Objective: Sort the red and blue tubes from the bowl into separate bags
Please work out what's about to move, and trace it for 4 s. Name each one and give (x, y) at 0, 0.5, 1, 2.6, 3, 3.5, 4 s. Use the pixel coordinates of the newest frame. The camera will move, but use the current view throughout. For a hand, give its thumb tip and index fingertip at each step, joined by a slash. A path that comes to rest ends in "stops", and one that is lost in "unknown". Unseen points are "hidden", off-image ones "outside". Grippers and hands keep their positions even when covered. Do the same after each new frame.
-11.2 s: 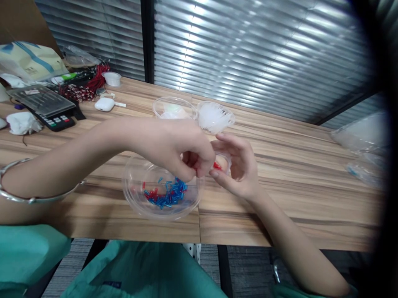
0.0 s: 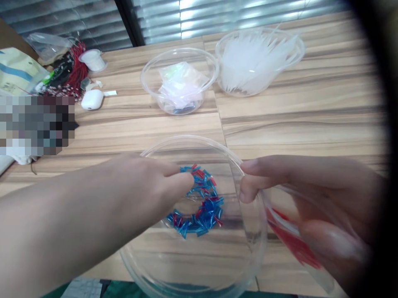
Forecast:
small clear zip bag with red tubes: hidden (299, 236) (299, 236) (297, 231) (296, 206) hidden hidden

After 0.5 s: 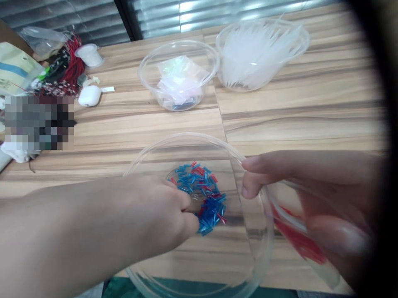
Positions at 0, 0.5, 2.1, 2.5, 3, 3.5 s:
large clear plastic bowl of red and blue tubes: (196, 215) (197, 217) (198, 218) (195, 211) (189, 210) (189, 210)

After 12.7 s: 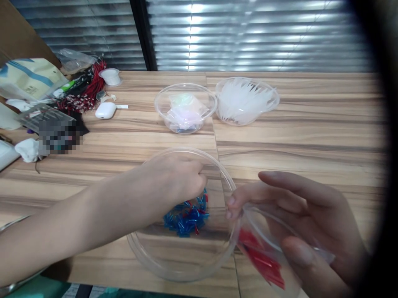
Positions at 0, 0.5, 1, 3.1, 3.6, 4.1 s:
large clear plastic bowl of red and blue tubes: (184, 214) (187, 218) (189, 214) (182, 220) (179, 219) (180, 207)
small clear zip bag with red tubes: (267, 250) (273, 255) (273, 255) (268, 257) (263, 239) (295, 264)
right hand: (279, 244)/(271, 178) (287, 248)/(265, 178) (291, 256)/(270, 183) (279, 256)/(259, 190) (236, 262)/(263, 191) (232, 255)/(271, 184)

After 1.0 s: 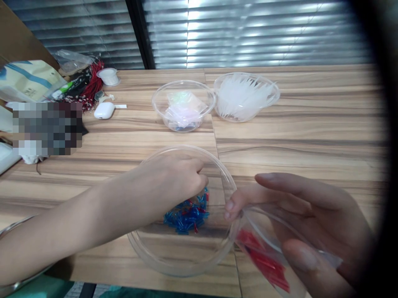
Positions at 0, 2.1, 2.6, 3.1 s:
large clear plastic bowl of red and blue tubes: (184, 212) (179, 218) (177, 217) (177, 205)
small clear zip bag with red tubes: (271, 252) (266, 254) (262, 236) (293, 261)
left hand: (193, 183)/(206, 194) (194, 188)/(199, 202) (181, 176)/(189, 192) unknown
right hand: (290, 253)/(268, 180) (277, 253)/(257, 187) (235, 260)/(260, 187) (231, 252)/(268, 180)

